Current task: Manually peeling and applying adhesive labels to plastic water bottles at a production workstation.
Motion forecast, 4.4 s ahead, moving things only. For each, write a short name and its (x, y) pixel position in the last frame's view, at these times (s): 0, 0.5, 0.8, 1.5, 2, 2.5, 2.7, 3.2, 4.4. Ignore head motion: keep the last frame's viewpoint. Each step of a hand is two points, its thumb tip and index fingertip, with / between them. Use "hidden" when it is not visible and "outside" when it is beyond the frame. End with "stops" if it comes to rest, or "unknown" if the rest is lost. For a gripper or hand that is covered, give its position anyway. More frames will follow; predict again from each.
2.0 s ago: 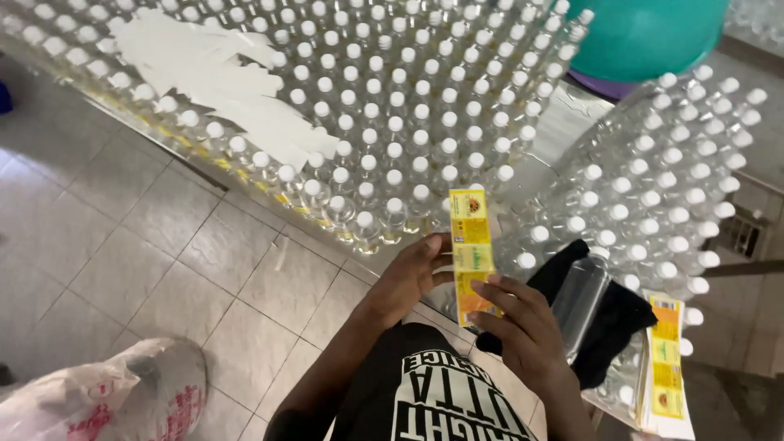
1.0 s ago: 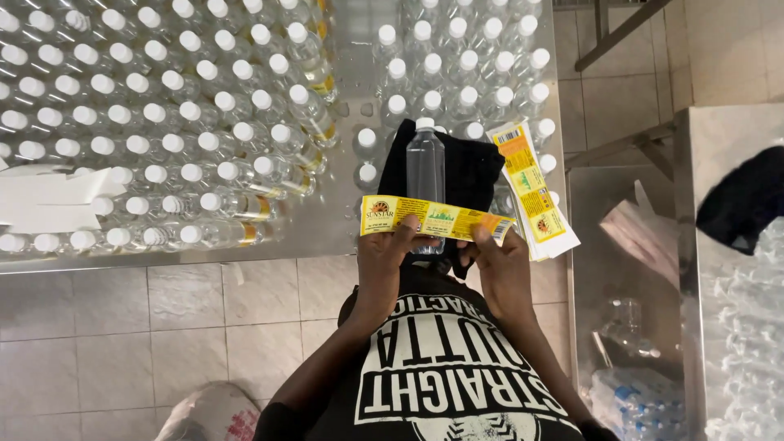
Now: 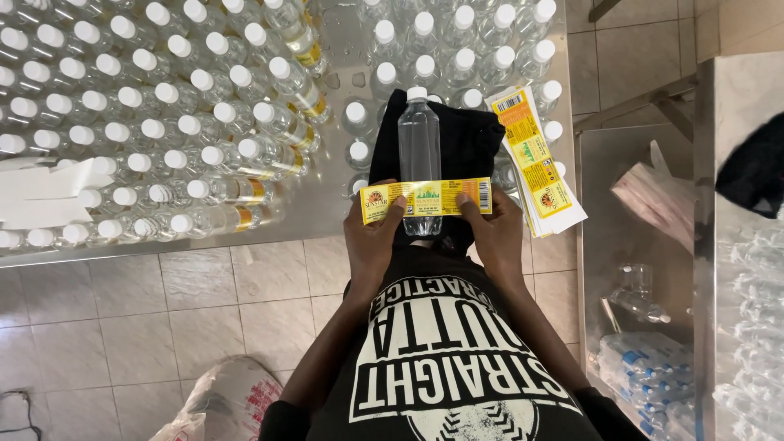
clear water bottle with white cap: (420, 162) (420, 162) (422, 151) (355, 169) (383, 192) (511, 188) (520, 189) (407, 208) (299, 172)
yellow adhesive label: (426, 198) (422, 192) (424, 193) (410, 184) (436, 226) (424, 220) (425, 182) (357, 229) (277, 183)
left hand: (406, 201)/(393, 183) (403, 197)/(397, 186) (410, 199)/(406, 193) (339, 143)/(294, 117) (413, 200)/(344, 140) (506, 266)/(441, 193) (459, 238)/(444, 212) (393, 236)/(357, 195) (302, 201)/(286, 188)
right hand: (458, 191)/(462, 197) (428, 203)/(461, 192) (433, 219)/(482, 171) (432, 228)/(493, 183) (419, 253)/(441, 159) (457, 231)/(506, 163) (468, 215)/(524, 163) (362, 262)/(377, 190) (301, 184)/(281, 151)

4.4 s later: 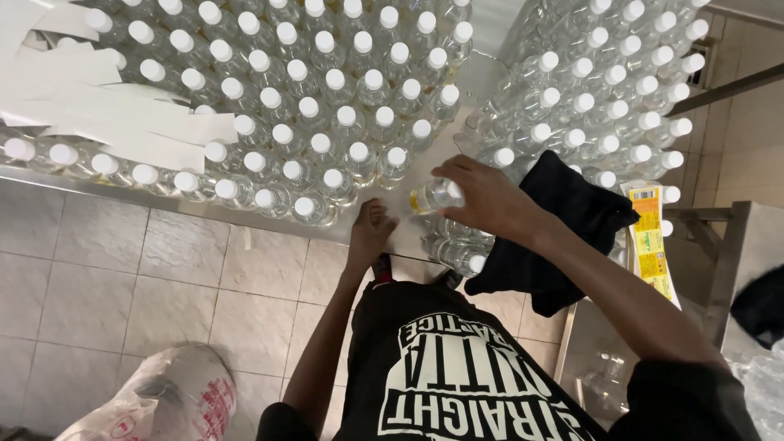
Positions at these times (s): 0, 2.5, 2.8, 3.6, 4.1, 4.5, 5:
clear water bottle with white cap: (435, 196) hidden (411, 178) stops
clear water bottle with white cap: hidden outside outside (545, 229) (552, 233) stops
yellow adhesive label: hidden hidden hidden hidden (649, 240) (652, 263) (669, 278)
left hand: (397, 219)/(379, 200) outside outside (595, 193)/(588, 148) (495, 268)/(498, 250) (598, 264)/(607, 248) (649, 260)/(649, 233)
right hand: (442, 210)/(433, 174) (655, 350)/(662, 342) (726, 283)/(767, 263) (526, 226)/(574, 198) (621, 255)/(656, 238) (671, 295)/(680, 283) (688, 304)/(710, 292)

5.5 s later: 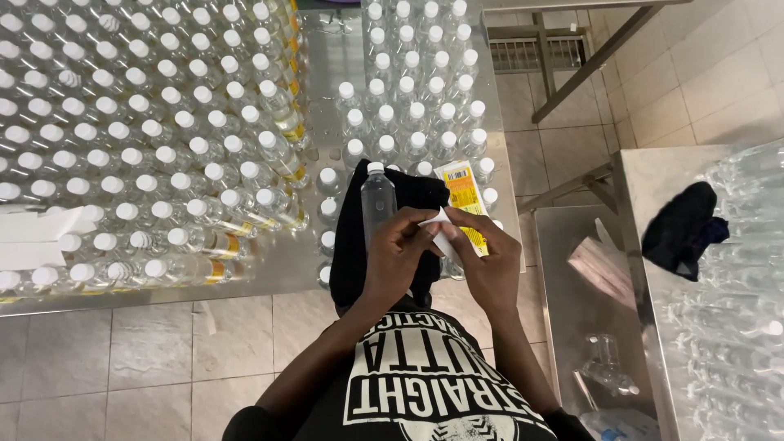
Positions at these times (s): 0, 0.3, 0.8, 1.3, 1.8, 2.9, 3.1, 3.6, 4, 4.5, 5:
yellow adhesive label: (446, 234) (451, 243) (423, 244) (430, 217) (368, 247) (371, 183) (339, 195) (314, 249) (383, 247) (390, 254) (392, 255)
white label backing strip: (446, 234) (452, 245) (434, 244) (446, 217) (394, 236) (11, 220) stops
left hand: (437, 225)/(441, 211) (431, 229)/(433, 213) (407, 218)/(408, 198) (401, 262)/(413, 219) (339, 237)/(357, 222) outside (43, 206)/(51, 205) (294, 235)/(309, 224) (357, 246)/(351, 229) (365, 251)/(357, 238) (366, 252)/(360, 238)
right hand: (444, 230)/(449, 211) (471, 218)/(468, 217) (459, 218)/(454, 208) (468, 208)/(460, 205) (371, 237)/(361, 237) (395, 190)/(397, 182) (372, 204)/(384, 193) (376, 273)/(365, 266) (434, 281)/(424, 257) (415, 247)/(420, 250) (417, 248)/(423, 248)

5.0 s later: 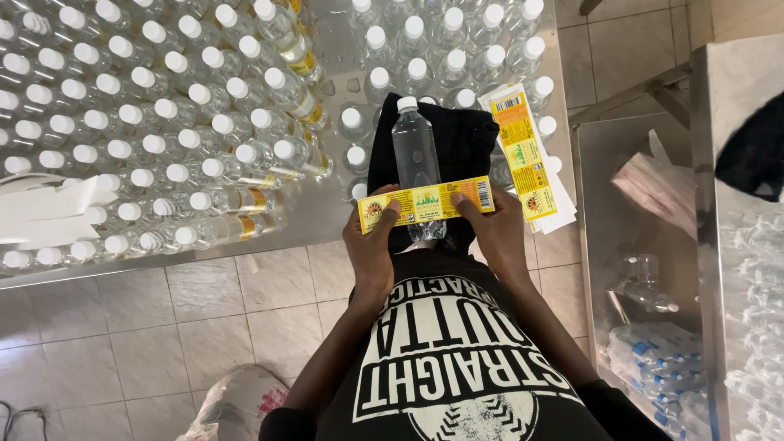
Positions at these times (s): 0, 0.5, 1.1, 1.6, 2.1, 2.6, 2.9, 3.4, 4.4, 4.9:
clear water bottle with white cap: (418, 169) (418, 169) (358, 179) (305, 205) (322, 237) (345, 206) (321, 203) (368, 246) (268, 215) (266, 204)
yellow adhesive label: (426, 203) (423, 196) (418, 206) (367, 236) (356, 275) (259, 275) (239, 225) (328, 266) hidden hidden
left hand: (398, 203)/(389, 186) (402, 198)/(394, 185) (333, 174)/(295, 117) (302, 202)/(261, 175) (291, 272)/(241, 225) (288, 339)/(183, 287) (289, 266)/(229, 254) (360, 277)/(344, 233) (301, 238)/(304, 222) (294, 215)/(299, 200)
right hand: (454, 194)/(460, 191) (424, 211)/(462, 184) (418, 251)/(462, 143) (362, 262)/(372, 206) (385, 256)/(365, 194) (324, 246)/(345, 185) (300, 240)/(332, 174) (338, 292)/(343, 229) (281, 224)/(252, 208) (284, 230)/(242, 208)

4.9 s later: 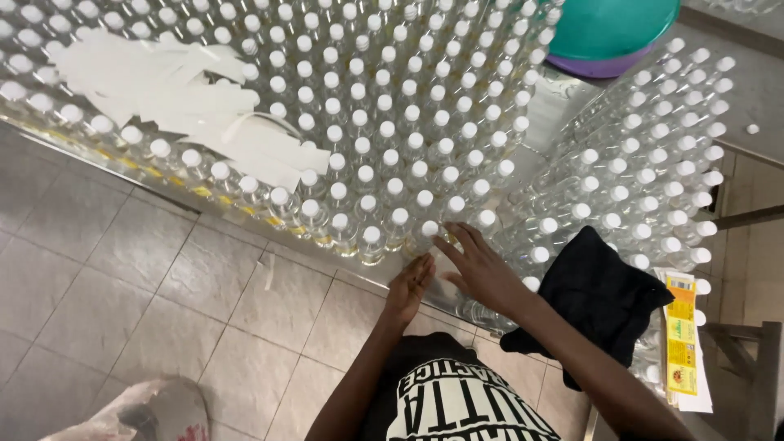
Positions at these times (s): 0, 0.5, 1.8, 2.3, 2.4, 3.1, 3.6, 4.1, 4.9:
clear water bottle with white cap: hidden hidden (622, 59) (673, 264) (635, 297) (580, 295) (575, 289) (595, 292) (597, 298)
left hand: (421, 264)/(426, 255) (500, 271)/(551, 253) (307, 293)/(315, 282) (385, 276)/(393, 257) (408, 283)/(416, 262) (551, 330)/(552, 321) (572, 349)/(572, 322) (600, 360)/(602, 349) (547, 343)/(503, 318)
right hand: (445, 273)/(432, 238) (512, 341)/(518, 261) (643, 40)/(666, 44) (727, 198)/(714, 200) (670, 225)/(652, 228) (628, 246)/(624, 247) (577, 233)/(584, 234) (617, 244)/(600, 229) (635, 385)/(616, 355)

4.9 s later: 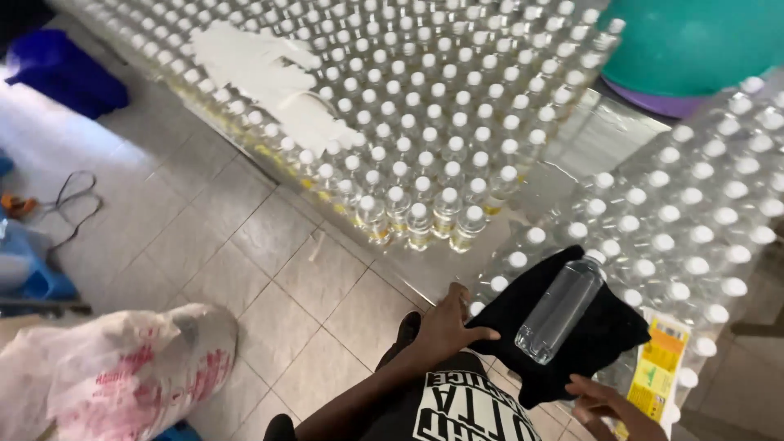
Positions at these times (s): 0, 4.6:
yellow label with white backing: (655, 377) (360, 264)
left hand: (496, 335)/(466, 304) (326, 250)/(327, 245)
right hand: (581, 409)/(572, 376) (425, 332)/(422, 304)

